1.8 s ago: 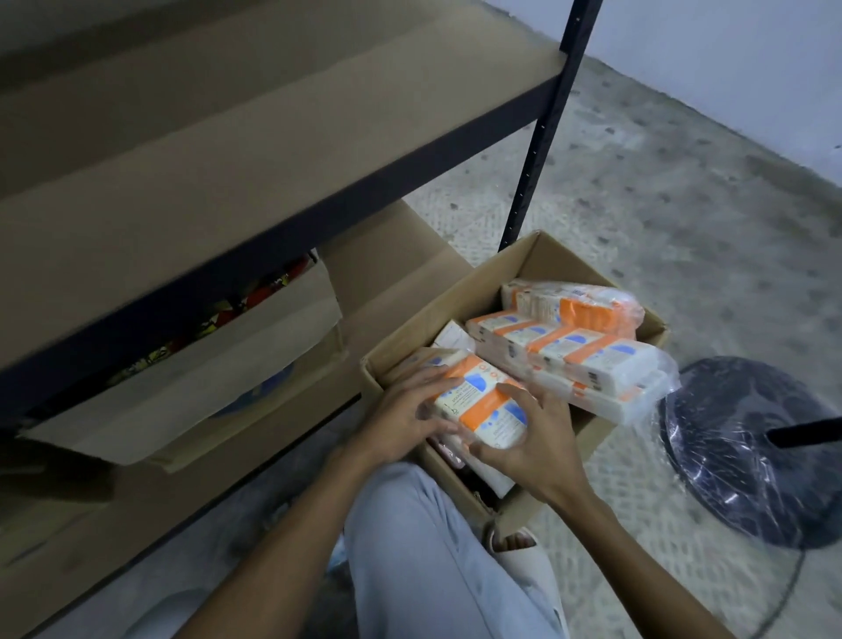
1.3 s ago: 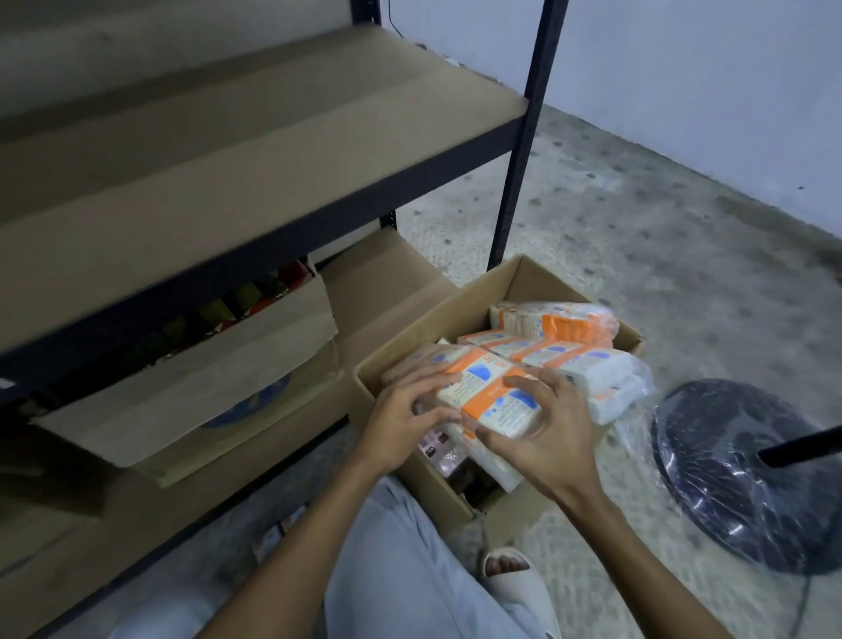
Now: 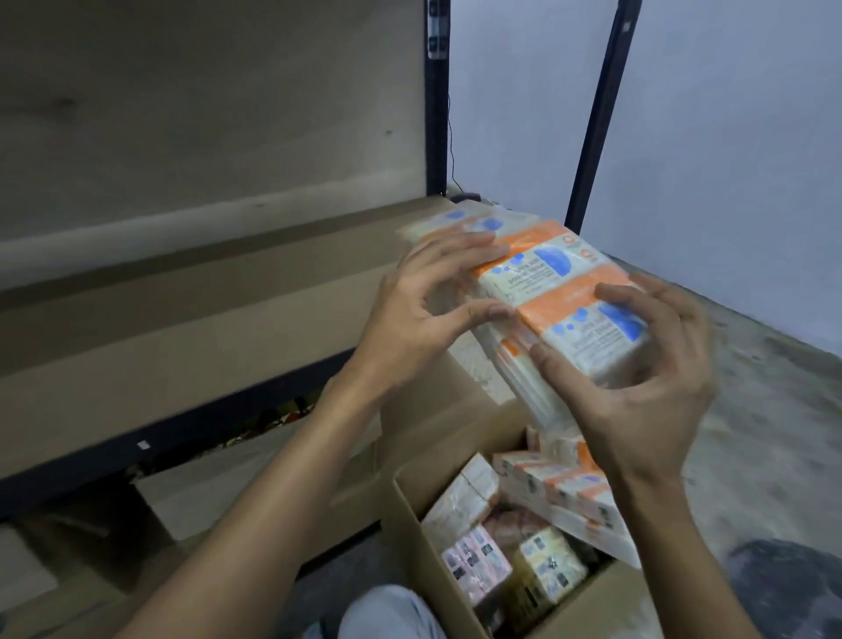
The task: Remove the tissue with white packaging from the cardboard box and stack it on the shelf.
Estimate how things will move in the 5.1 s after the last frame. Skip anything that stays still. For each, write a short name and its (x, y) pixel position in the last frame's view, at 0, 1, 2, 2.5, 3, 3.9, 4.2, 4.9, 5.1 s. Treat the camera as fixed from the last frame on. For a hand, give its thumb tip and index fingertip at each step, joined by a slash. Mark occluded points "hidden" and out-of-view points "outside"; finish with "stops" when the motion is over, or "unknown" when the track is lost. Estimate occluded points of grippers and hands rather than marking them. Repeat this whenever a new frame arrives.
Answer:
white tissue pack with orange stripes: (539, 296) (373, 260) (403, 246) (435, 225) (450, 210) stops
left hand: (504, 297)/(496, 249) (358, 274)/(346, 240) (372, 289)/(358, 271) (396, 267)/(385, 253) (396, 267)/(384, 251) (396, 266)/(385, 250) (396, 266)/(384, 252) (460, 325)/(453, 293) (507, 382)/(509, 343)
right hand: (544, 336)/(600, 295) (365, 289)/(395, 254) (397, 276)/(413, 240) (431, 253)/(444, 219) (451, 233)/(462, 203) (453, 228)/(466, 196) (457, 240)/(462, 202) (472, 332)/(477, 300) (509, 401)/(513, 366)

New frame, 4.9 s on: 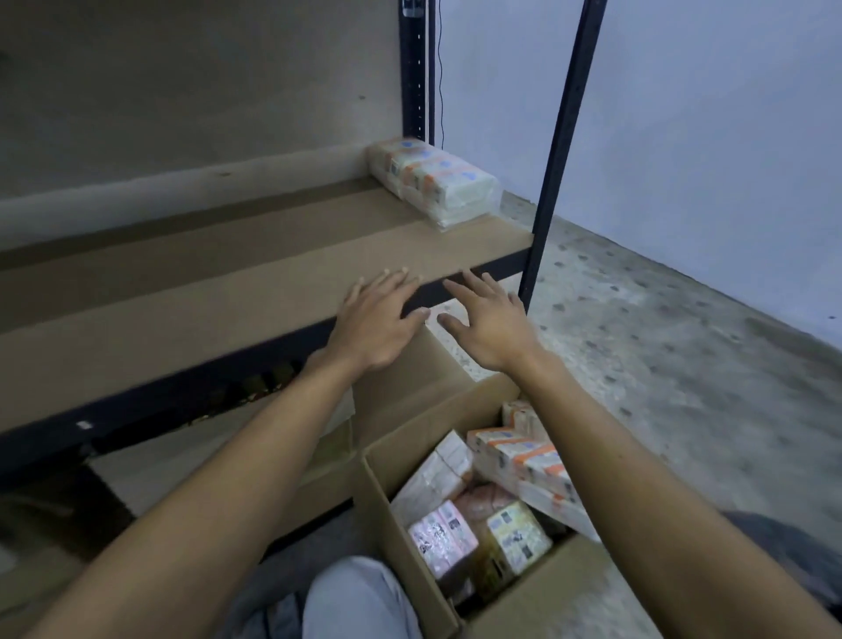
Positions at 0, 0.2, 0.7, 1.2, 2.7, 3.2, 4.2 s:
white tissue pack with orange stripes: (533, 474) (533, 474) (544, 480) (542, 494) (463, 269) (341, 265) (316, 262)
left hand: (427, 303)/(421, 270) (473, 361)/(477, 321) (544, 495)/(547, 442) (551, 516)/(553, 452) (493, 316)/(488, 229) (311, 299)/(308, 243) (262, 287)/(223, 230)
right hand: (439, 311)/(447, 278) (477, 381)/(483, 346) (549, 504)/(551, 459) (559, 493)/(559, 476) (539, 286)/(545, 249) (324, 279)/(325, 267) (284, 304)/(311, 247)

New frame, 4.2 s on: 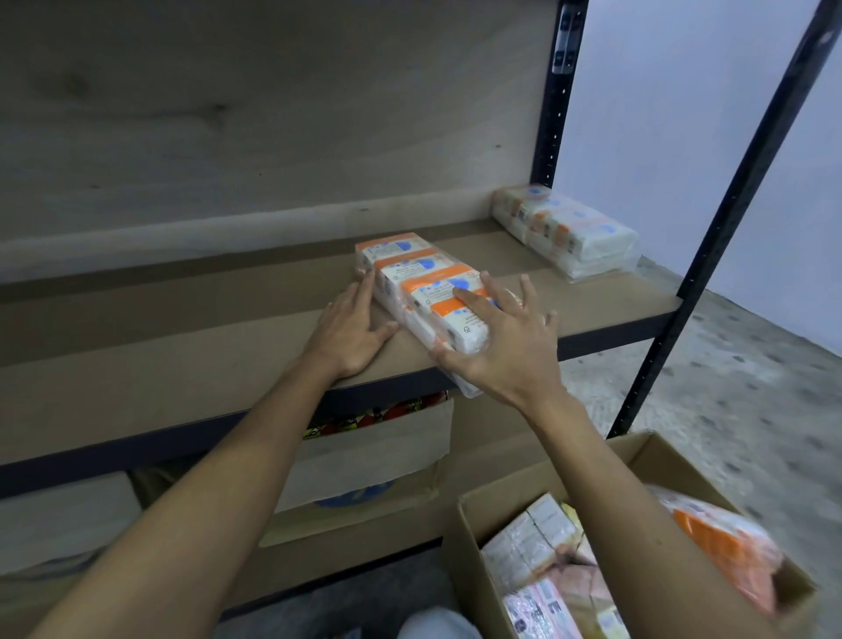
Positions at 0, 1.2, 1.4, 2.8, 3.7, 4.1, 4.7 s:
white tissue pack with orange stripes: (429, 295) (502, 256) (532, 225) (560, 190) (565, 194) (563, 203) (563, 203)
left hand: (399, 320)/(372, 263) (465, 304)/(458, 282) (487, 294)/(478, 278) (492, 283)/(487, 264) (493, 285)/(484, 268) (504, 303)/(497, 283) (611, 392)/(617, 359)
right hand: (431, 343)/(456, 289) (510, 274)/(536, 250) (546, 239)/(572, 217) (574, 198)/(591, 178) (583, 217)/(594, 188) (544, 306)/(543, 288) (613, 393)/(614, 368)

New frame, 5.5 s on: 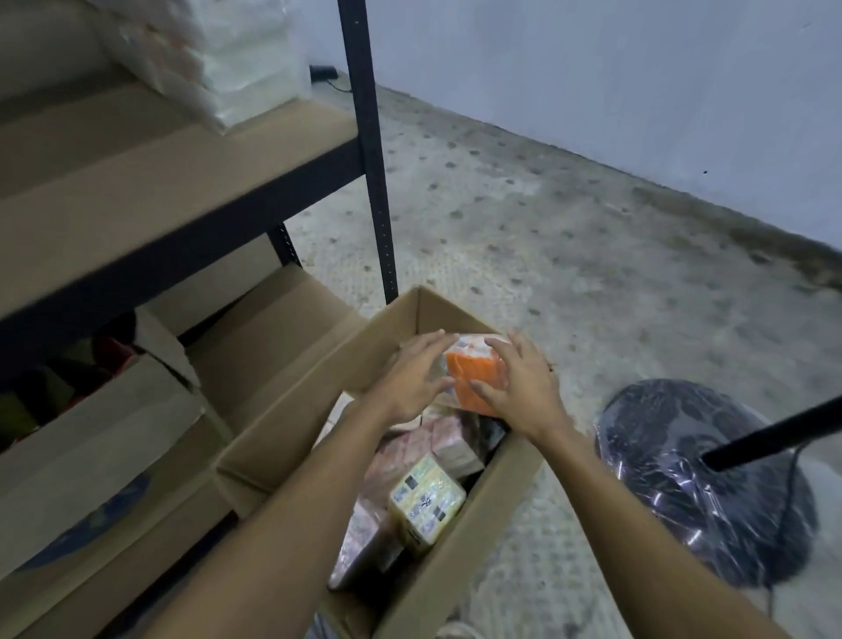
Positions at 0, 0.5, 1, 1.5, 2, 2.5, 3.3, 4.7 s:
white tissue pack with orange end: (471, 372) (464, 378) (466, 360) (517, 251) (258, 69) (44, 156) (64, 156) outside
left hand: (455, 377)/(455, 332) (459, 387)/(462, 341) (455, 365)/(453, 316) (481, 271)/(471, 188) (143, 100)/outside outside outside (75, 178)/(75, 158)
right hand: (470, 383)/(485, 342) (467, 376)/(490, 344) (467, 349)/(490, 314) (516, 244)/(576, 163) (51, 33)/outside outside outside outside

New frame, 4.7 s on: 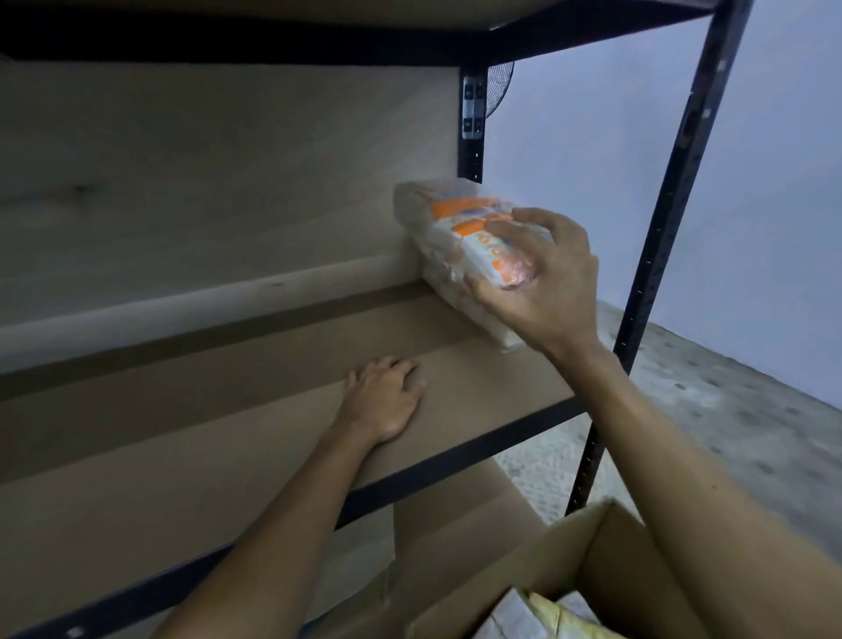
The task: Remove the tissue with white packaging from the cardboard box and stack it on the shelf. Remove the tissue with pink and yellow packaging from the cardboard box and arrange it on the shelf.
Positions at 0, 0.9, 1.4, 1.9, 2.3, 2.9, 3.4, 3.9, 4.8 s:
white tissue pack with orange end: (467, 233) (489, 212) (489, 211) (490, 212) (499, 215) stops
left hand: (423, 375)/(416, 356) (425, 369)/(421, 346) (426, 369)/(421, 348) (426, 369)/(421, 348) (427, 370)/(419, 349) (468, 440)/(461, 401) outside/(530, 601) outside outside
right hand: (471, 271)/(491, 225) (501, 224)/(512, 197) (498, 227)/(509, 200) (498, 233)/(512, 199) (514, 268)/(520, 227) (508, 447)/(503, 411) outside/(580, 610) outside outside

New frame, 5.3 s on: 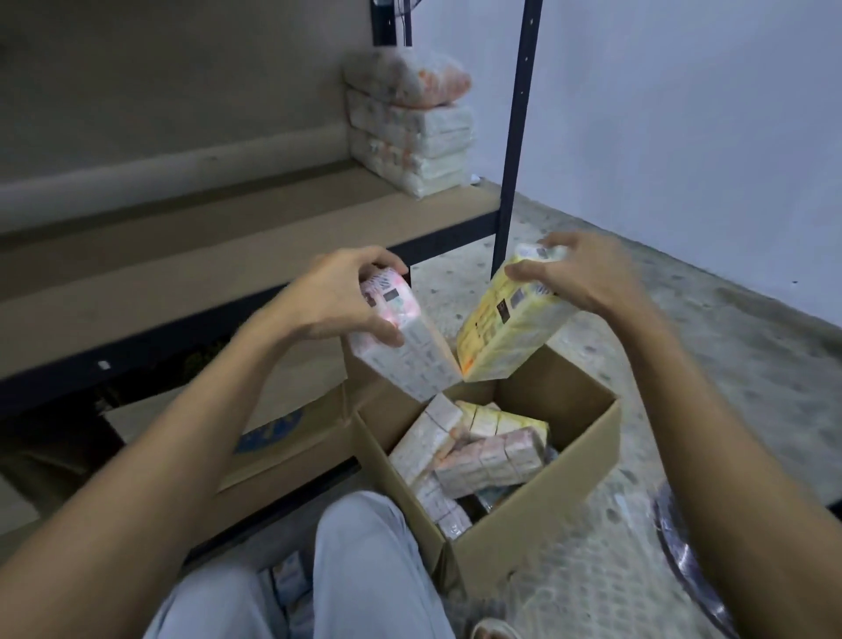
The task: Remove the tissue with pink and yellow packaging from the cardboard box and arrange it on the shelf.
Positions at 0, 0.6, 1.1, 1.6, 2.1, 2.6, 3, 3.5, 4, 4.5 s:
pink tissue multipack: (401, 337) (234, 179) (179, 225) (174, 244) (200, 254) (194, 237) (123, 168) (47, 214) (72, 265) (74, 267)
yellow tissue multipack: (514, 318) (414, 155) (324, 193) (296, 202) (319, 209) (312, 196) (293, 172) (258, 202) (261, 220) (260, 219)
left hand: (403, 340)/(410, 272) (209, 234)/(193, 124) (117, 275)/(107, 214) (110, 285)/(126, 228) (250, 216)/(240, 189) (245, 177)/(219, 141) (90, 91)/(27, 56) outside (6, 314)/outside (13, 302)/outside
right hand: (508, 261)/(532, 246) (432, 112)/(462, 97) (346, 195)/(370, 166) (310, 224)/(345, 193) (304, 184)/(347, 190) (304, 196)/(328, 193) (309, 189)/(316, 156) (286, 224)/(277, 180) (292, 238)/(280, 189) (274, 241)/(265, 184)

